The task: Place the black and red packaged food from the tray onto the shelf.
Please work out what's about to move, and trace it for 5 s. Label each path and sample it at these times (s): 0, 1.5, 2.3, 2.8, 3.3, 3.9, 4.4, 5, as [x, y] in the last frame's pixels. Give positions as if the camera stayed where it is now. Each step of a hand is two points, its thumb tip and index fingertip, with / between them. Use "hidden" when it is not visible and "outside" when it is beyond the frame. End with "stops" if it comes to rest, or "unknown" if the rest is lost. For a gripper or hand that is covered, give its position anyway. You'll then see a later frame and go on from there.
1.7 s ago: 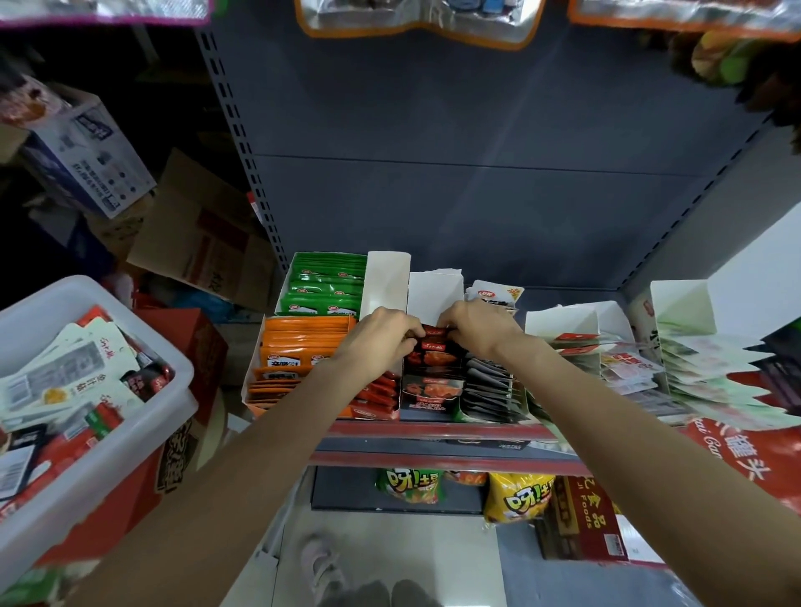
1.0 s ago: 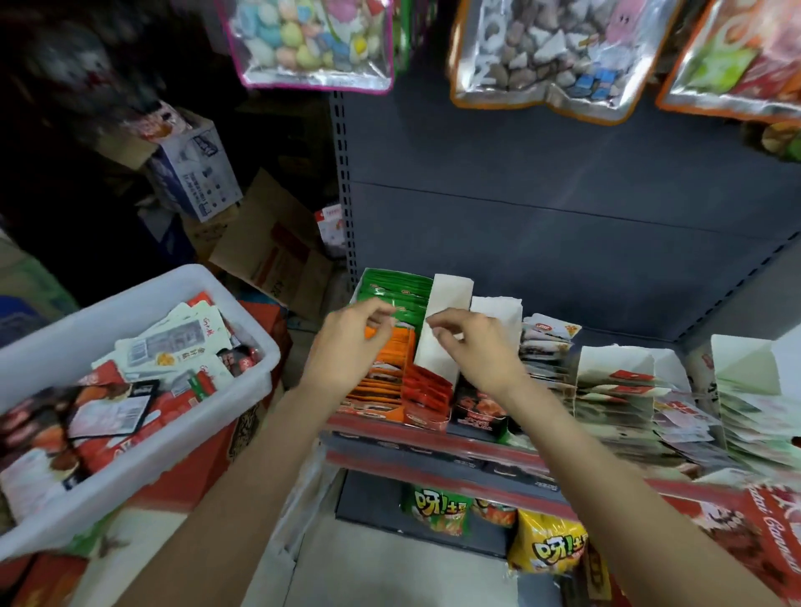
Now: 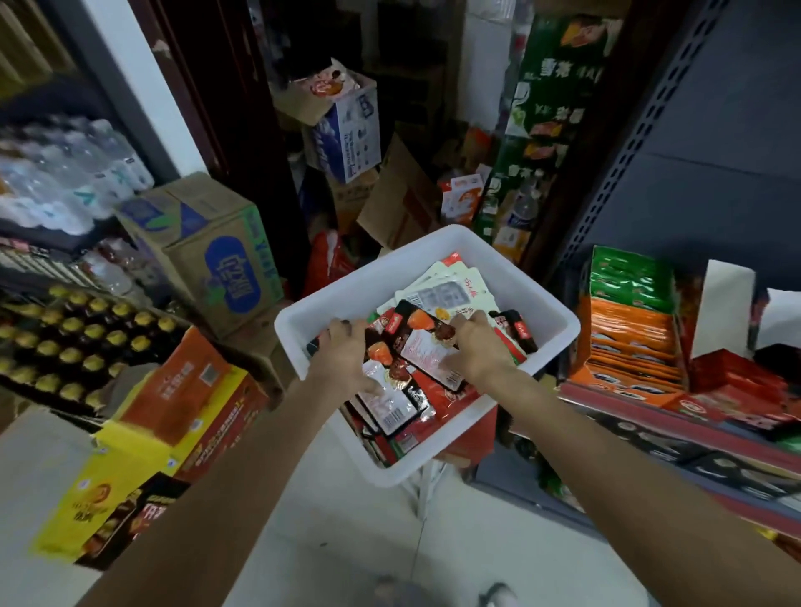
black and red snack packets: [419, 350] [683, 272] outside outside [781, 349] hidden hidden hidden
black and red snack packets: [386, 398] [386, 398] [386, 398] [386, 398] [386, 398] [386, 398] [386, 398] [365, 383]
left hand: [380, 389]/[362, 324] [691, 275]/[678, 265] outside outside [786, 336]/[780, 335] [790, 297]/[785, 292] [438, 332]/[408, 331] [366, 387]/[366, 325]
right hand: [446, 358]/[452, 326] [699, 331]/[704, 283] outside outside outside outside/[790, 302] [490, 328]/[480, 298] [381, 371]/[382, 371]

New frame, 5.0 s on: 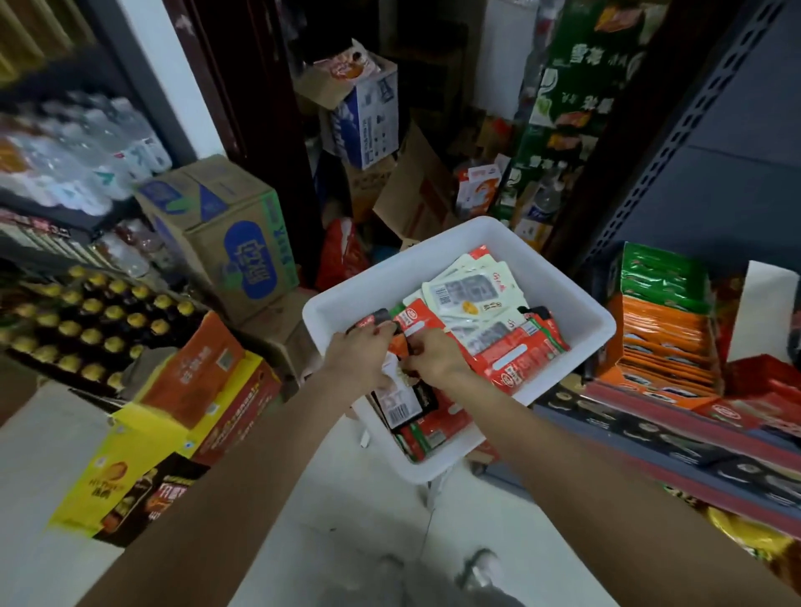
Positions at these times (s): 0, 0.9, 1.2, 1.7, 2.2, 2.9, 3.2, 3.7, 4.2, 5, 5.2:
black and red snack packets: [396, 375] [563, 304] [692, 288] outside outside outside outside outside hidden hidden hidden
left hand: [393, 379]/[393, 316] [545, 289]/[526, 262] [656, 268]/[660, 275] outside outside outside outside outside outside [409, 337]/[404, 318] [402, 342]/[395, 320]
right hand: [409, 364]/[412, 364] [565, 302]/[581, 302] [674, 298]/[659, 282] outside outside outside outside outside outside [437, 359]/[446, 318] [444, 355]/[459, 327]

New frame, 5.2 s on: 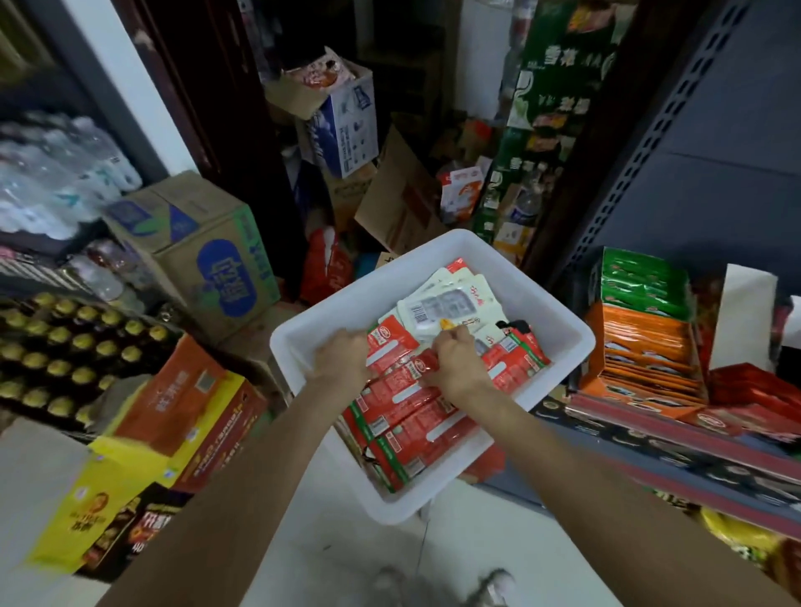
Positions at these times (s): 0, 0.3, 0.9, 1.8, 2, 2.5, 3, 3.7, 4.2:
bunch of red snack packets: [388, 378] [389, 365] [525, 327] outside outside [800, 348] [768, 371] hidden hidden
left hand: [378, 366]/[370, 341] [378, 333]/[379, 329] [534, 322]/[528, 309] outside outside/[792, 304] [776, 344]/[775, 328] [759, 362]/[759, 355] [533, 293]/[531, 290] [398, 391]/[390, 322]
right hand: [421, 378]/[436, 347] [427, 345]/[437, 346] [559, 292]/[581, 291] outside outside outside [780, 374]/[761, 361] [587, 316]/[570, 296] [423, 376]/[433, 322]

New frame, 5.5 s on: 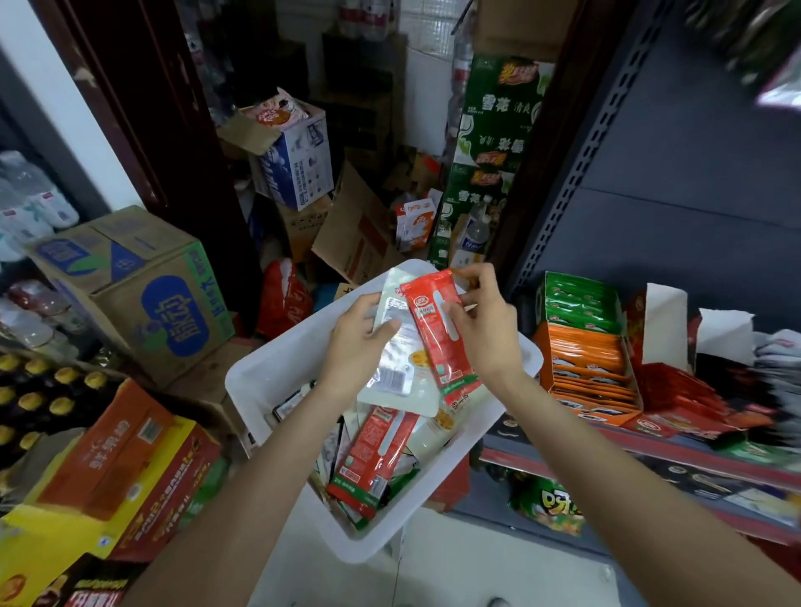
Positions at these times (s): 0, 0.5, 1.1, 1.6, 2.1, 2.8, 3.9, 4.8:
red snack packet: [441, 333] [532, 321] [647, 305] [761, 322] [722, 343] [701, 378] hidden hidden
pale green enoki mushroom packet: [400, 344] [513, 296] [581, 277] [662, 300] [669, 314] [685, 311] outside outside
left hand: [398, 317]/[397, 302] [504, 310]/[521, 287] [565, 279]/[555, 268] [649, 294]/[642, 276] [649, 316]/[639, 316] [660, 312]/[657, 312] outside outside
right hand: [451, 295]/[456, 278] [519, 276]/[500, 284] [653, 284]/[637, 276] [761, 314]/[757, 304] [734, 340]/[729, 333] [724, 345]/[709, 333] outside outside

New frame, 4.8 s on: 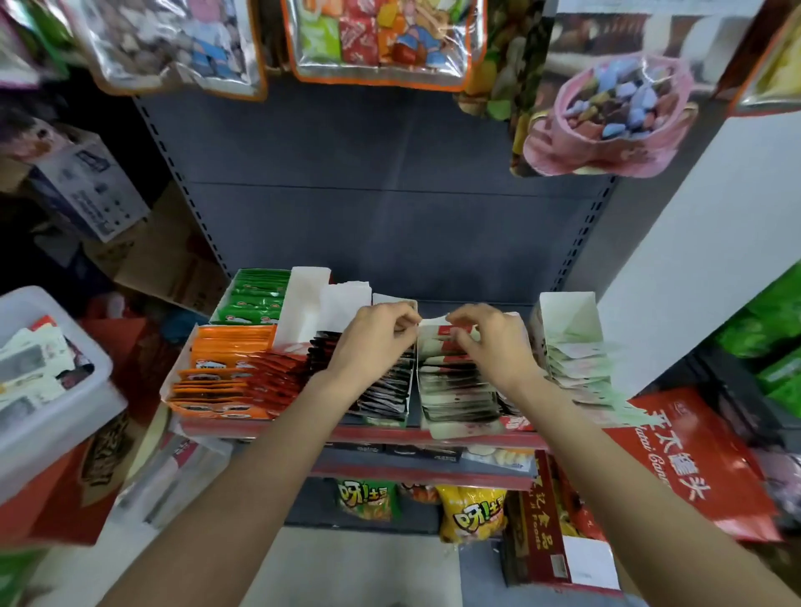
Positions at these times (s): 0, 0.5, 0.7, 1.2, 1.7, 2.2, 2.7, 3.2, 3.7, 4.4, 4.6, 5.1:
red snack packet: outside outside outside outside outside outside [79, 324] [179, 354] [258, 281] [267, 345] [265, 355] hidden
pale green enoki mushroom packet: [7, 432] [7, 432] [7, 432] [7, 432] outside outside [111, 290] [181, 309] [184, 301] [175, 298] [186, 303] [389, 281]
left hand: [414, 324]/[420, 319] [71, 345]/[87, 328] outside outside outside outside [98, 343]/[119, 313] [156, 296]/[162, 296] [159, 280]/[151, 285] [152, 279]/[150, 279] [157, 275]/[157, 278] [356, 264]/[353, 263]
right hand: [455, 328]/[448, 320] [132, 346]/[126, 331] outside/[10, 355] outside/[14, 381] [16, 385]/[13, 376] outside [114, 305]/[105, 308] [224, 302]/[213, 303] [296, 255]/[284, 248] [272, 334]/[270, 335] [264, 332]/[273, 324] [416, 290]/[411, 281]

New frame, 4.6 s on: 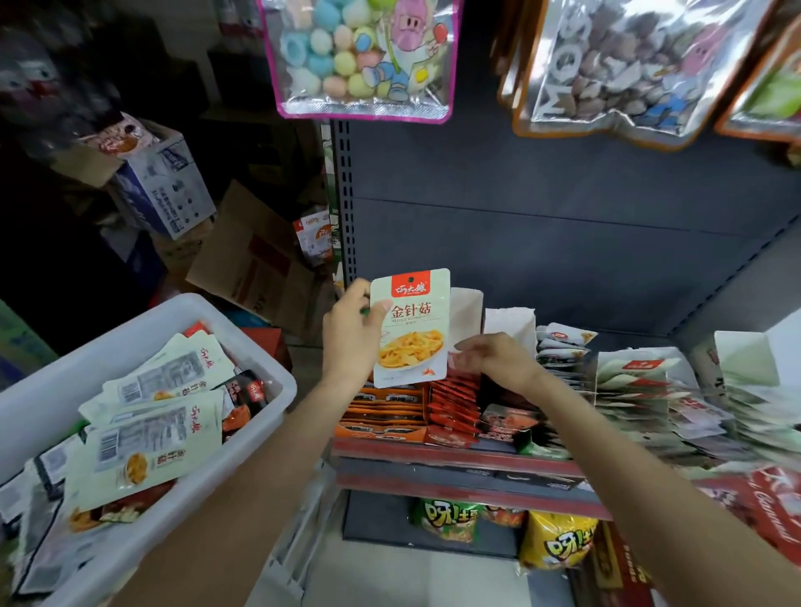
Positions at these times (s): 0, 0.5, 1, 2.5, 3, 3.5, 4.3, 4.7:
pale green enoki mushroom packet: [411, 328] [646, 322] [692, 373] hidden hidden hidden hidden [682, 394]
pale green snack packets: [150, 448] [150, 448] [150, 448] [150, 448] [162, 443] [166, 448] [310, 384] [556, 368]
left hand: [384, 298]/[381, 301] [612, 303]/[617, 303] [653, 361]/[650, 361] [137, 453]/[135, 416] [146, 482]/[146, 404] [154, 467]/[138, 410] [308, 377]/[297, 387] [558, 439]/[549, 382]
right hand: [460, 359]/[457, 349] [663, 332]/[658, 323] [700, 366]/[713, 376] [186, 426]/[194, 410] [198, 420]/[207, 385] [206, 422]/[217, 388] [330, 356]/[330, 376] [545, 365]/[528, 372]

